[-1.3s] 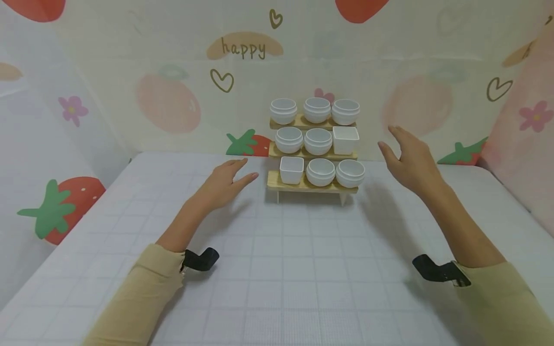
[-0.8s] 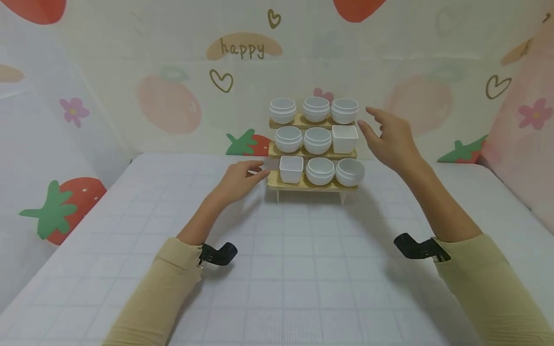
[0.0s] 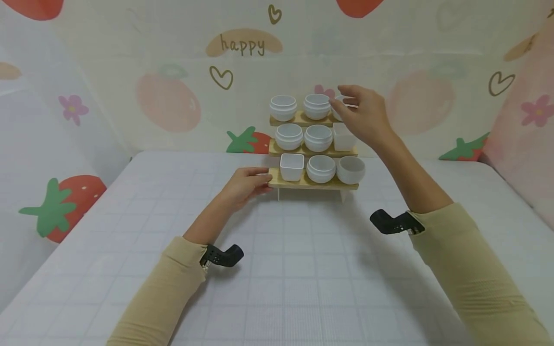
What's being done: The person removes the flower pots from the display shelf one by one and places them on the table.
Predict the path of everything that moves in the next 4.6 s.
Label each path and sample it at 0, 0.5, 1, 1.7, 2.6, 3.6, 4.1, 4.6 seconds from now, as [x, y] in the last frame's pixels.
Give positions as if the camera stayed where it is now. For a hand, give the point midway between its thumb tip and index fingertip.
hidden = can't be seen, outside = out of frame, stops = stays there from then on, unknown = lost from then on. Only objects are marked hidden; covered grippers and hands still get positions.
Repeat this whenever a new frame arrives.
right hand: [327, 100] [314, 91] [305, 92] [290, 94] [280, 100] [279, 105] stops

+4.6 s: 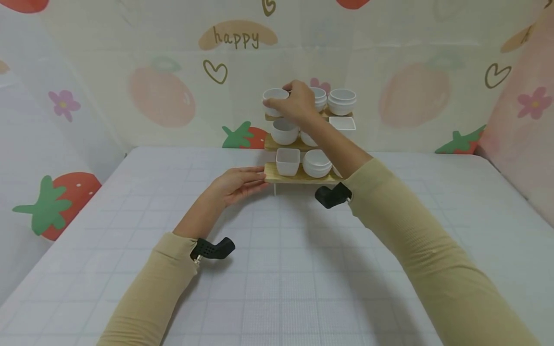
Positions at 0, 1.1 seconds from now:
round white flower pot: [276, 102] [287, 102]

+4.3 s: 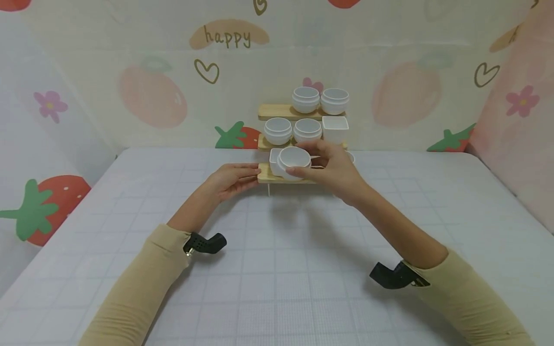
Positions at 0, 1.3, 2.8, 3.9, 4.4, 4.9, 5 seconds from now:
round white flower pot: [294, 163] [276, 185] [272, 205] stops
right hand: [289, 161] [271, 182] [268, 200] [275, 199] [280, 197] [283, 188] [284, 185]

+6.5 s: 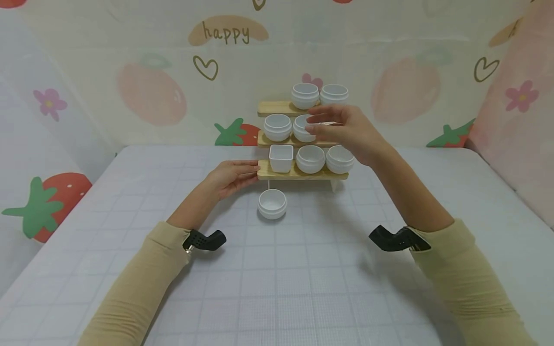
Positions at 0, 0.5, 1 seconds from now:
right hand: [304, 125] [305, 114] [305, 102]

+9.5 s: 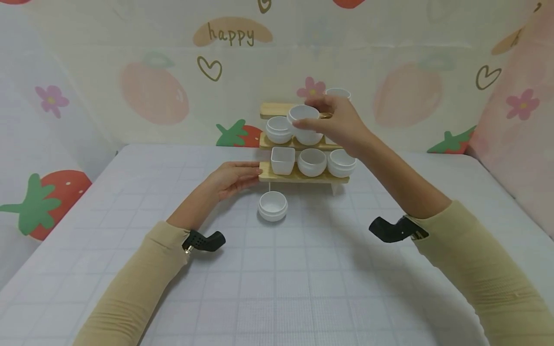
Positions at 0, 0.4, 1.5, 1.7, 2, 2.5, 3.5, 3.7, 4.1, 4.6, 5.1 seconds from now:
round white flower pot: [303, 119] [305, 131] [312, 159] [312, 163] [314, 167] [314, 178] [308, 195] [307, 198] [306, 204] stops
right hand: [295, 118] [297, 128] [304, 155] [304, 159] [306, 163] [306, 173] [301, 190] [300, 193] [298, 198] stops

